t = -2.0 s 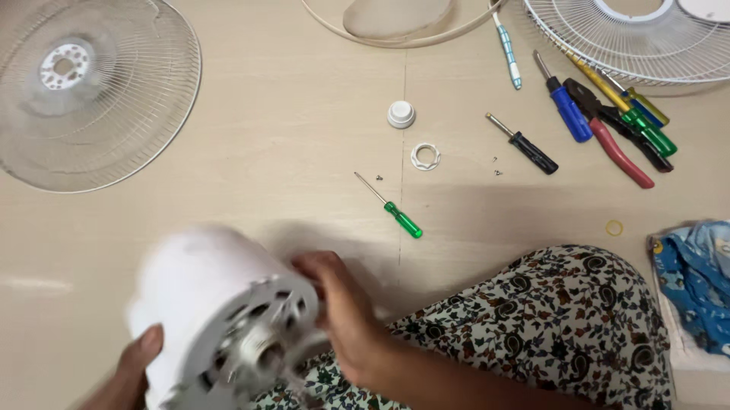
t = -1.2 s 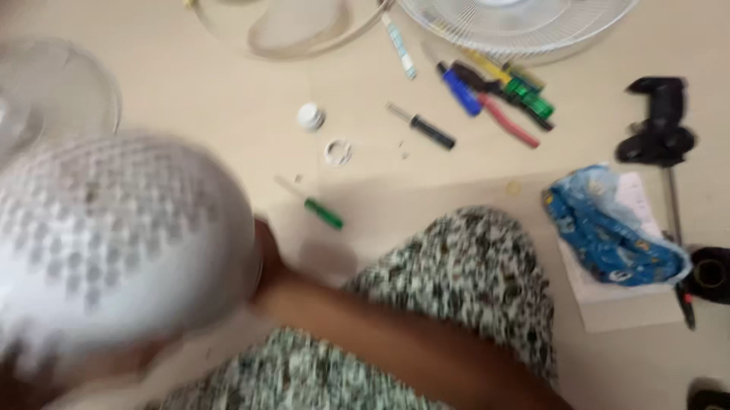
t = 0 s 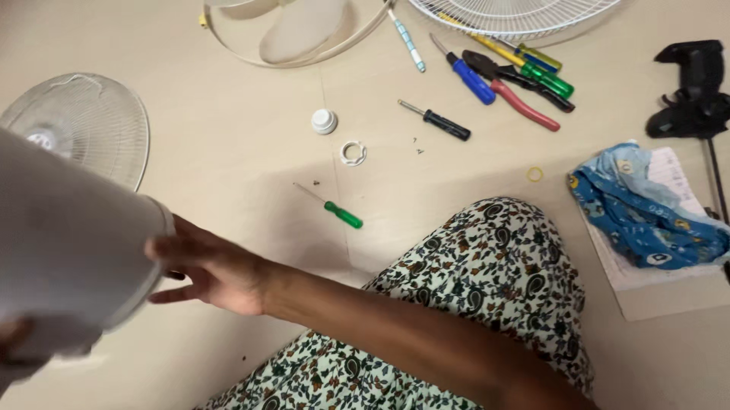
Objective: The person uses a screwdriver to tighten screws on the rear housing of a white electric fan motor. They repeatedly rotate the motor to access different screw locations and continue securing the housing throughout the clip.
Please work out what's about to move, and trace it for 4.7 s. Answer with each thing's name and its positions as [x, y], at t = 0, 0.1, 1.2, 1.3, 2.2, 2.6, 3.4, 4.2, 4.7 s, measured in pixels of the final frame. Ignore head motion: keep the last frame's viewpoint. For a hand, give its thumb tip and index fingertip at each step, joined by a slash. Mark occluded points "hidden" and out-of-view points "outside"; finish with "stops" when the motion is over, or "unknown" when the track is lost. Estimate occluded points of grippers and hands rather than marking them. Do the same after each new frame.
white fan motor with stand: [71, 256] [84, 249] [30, 291] [18, 304] [238, 310] [191, 306] [132, 301] [132, 297] [125, 307]
left hand: [15, 233]/[92, 239] [18, 230]/[95, 236] outside/[12, 341] outside/[7, 346] [186, 282]/[226, 304] [168, 271]/[202, 271] [143, 302]/[142, 292] [116, 295]/[131, 293] [123, 304]/[134, 302]
right hand: [181, 222]/[143, 210] [181, 228]/[147, 207] [220, 325]/[195, 305] [233, 344]/[208, 339] [243, 231]/[238, 236] [208, 349]/[161, 256] [187, 337]/[123, 244] [186, 332]/[138, 235] [234, 246]/[241, 235]

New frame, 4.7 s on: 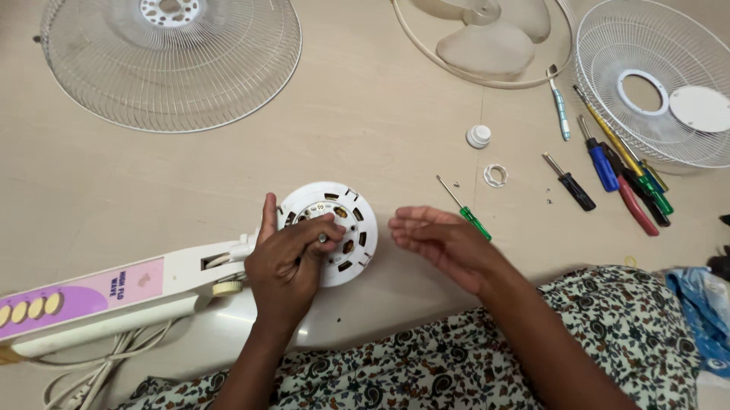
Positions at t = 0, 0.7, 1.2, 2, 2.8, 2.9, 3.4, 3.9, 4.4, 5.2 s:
white fan motor with stand: [322, 233] [323, 233] [328, 225] [331, 223] [329, 217] [327, 218] [333, 233] [328, 241] [331, 232] [337, 219]
left hand: [320, 230]/[334, 233] [323, 230]/[338, 220] [328, 212]/[336, 216] [259, 289]/[240, 241] [264, 292]/[237, 253] [264, 291]/[236, 252] [273, 282]/[242, 249] [274, 285]/[245, 250] [272, 286]/[246, 247] [264, 292]/[247, 251]
right hand: [410, 223]/[395, 214] [337, 289]/[360, 188] [312, 289]/[381, 183] [324, 268]/[380, 188] [373, 280]/[397, 212] [409, 249]/[400, 237] [414, 197]/[412, 189] [369, 165]/[362, 164] [379, 197]/[382, 192] [377, 215]/[385, 188]

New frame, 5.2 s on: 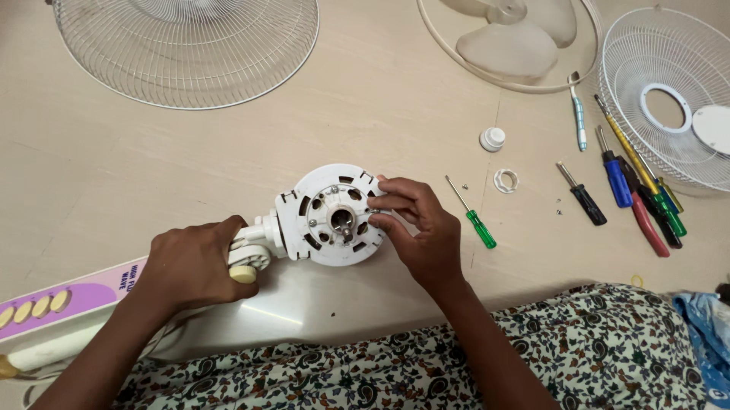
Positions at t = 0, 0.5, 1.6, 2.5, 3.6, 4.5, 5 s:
white fan motor with stand: [333, 216] [336, 211] [337, 205] [338, 203] [324, 205] [321, 200] [318, 198]
small metal screw: [371, 213] [366, 206] [370, 197] [368, 194] hidden [355, 189] [346, 186]
left hand: [252, 285]/[237, 242] [247, 291]/[235, 249] [252, 288]/[234, 246] [253, 287]/[239, 244] [313, 269]/[275, 180] [316, 257]/[293, 147] [317, 253]/[288, 148]
right hand: [374, 216]/[384, 188] [369, 209]/[374, 177] [375, 202]/[379, 192] [374, 200]/[372, 185] [400, 167]/[398, 163] [363, 194]/[358, 182] [355, 196]/[352, 187]

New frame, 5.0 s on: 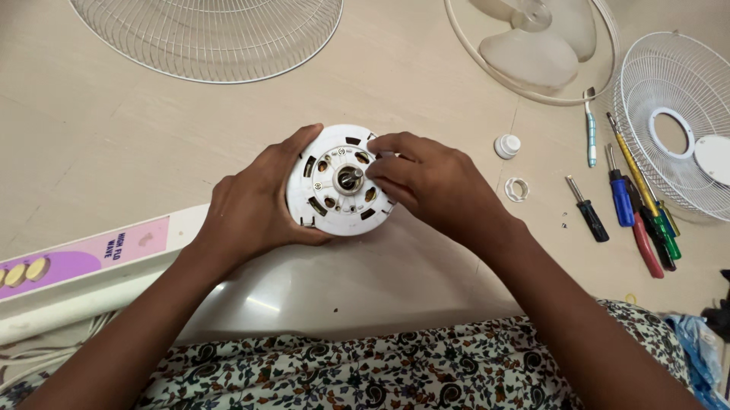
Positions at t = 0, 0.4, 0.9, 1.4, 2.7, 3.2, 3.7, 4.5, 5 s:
white fan motor with stand: [338, 182] [340, 178] [344, 175] [341, 173] [338, 168] stops
small green-handled screwdriver: [484, 223] [485, 223] [486, 223] [459, 190] [414, 156] [406, 151] [427, 131] [412, 144] [416, 143]
small metal screw: [368, 173] [371, 170] [379, 168] [379, 168] [376, 159] stops
left hand: [328, 240]/[313, 124] [332, 240]/[312, 123] [333, 235]/[314, 119] [330, 235]/[311, 117] [329, 227]/[307, 111] stops
right hand: [379, 184]/[377, 175] [381, 176]/[376, 163] [472, 223]/[483, 217] [435, 187]/[444, 180] [429, 154]/[418, 147] [409, 143]/[401, 138] [421, 126]/[424, 129] [409, 138]/[431, 141] [423, 128]/[413, 126]

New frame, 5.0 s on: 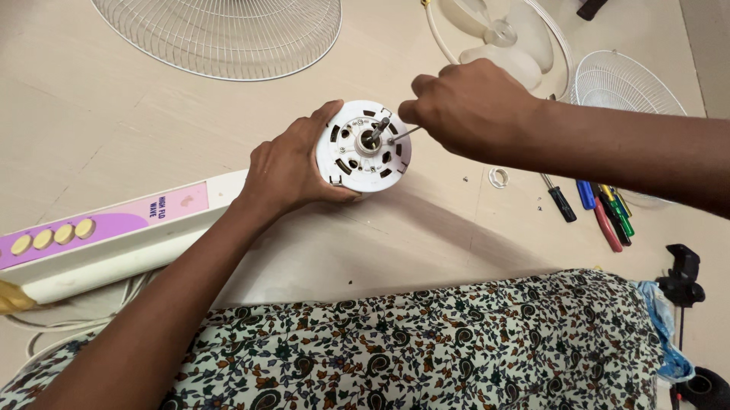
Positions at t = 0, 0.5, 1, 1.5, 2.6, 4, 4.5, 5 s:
right hand: [433, 115]/[423, 115] [424, 119]/[425, 121] [422, 121]/[404, 119] [427, 112]/[423, 103] [424, 116]/[414, 116] [437, 106]/[410, 117] [439, 116]/[432, 114] [425, 126]/[427, 110]

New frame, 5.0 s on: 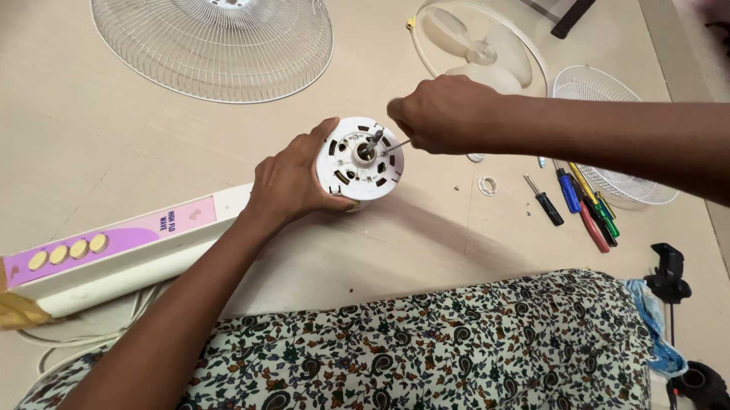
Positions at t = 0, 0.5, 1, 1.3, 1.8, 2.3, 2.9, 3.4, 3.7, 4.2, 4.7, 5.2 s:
small green-handled screwdriver: [428, 131] [424, 129] [425, 124] [422, 123] [414, 118] [412, 120] [416, 122] [417, 121] [419, 117] [423, 122] [419, 122] [427, 120]
right hand: [417, 142]/[418, 129] [419, 125]/[418, 129] [432, 121]/[427, 123] [433, 125]/[422, 113] [422, 117]/[421, 104] [419, 111]/[422, 111] [413, 128]/[424, 107] [429, 130]/[424, 108] [427, 120]/[441, 114] [428, 128]/[442, 114] [412, 129]/[423, 117] [425, 136]/[430, 114]

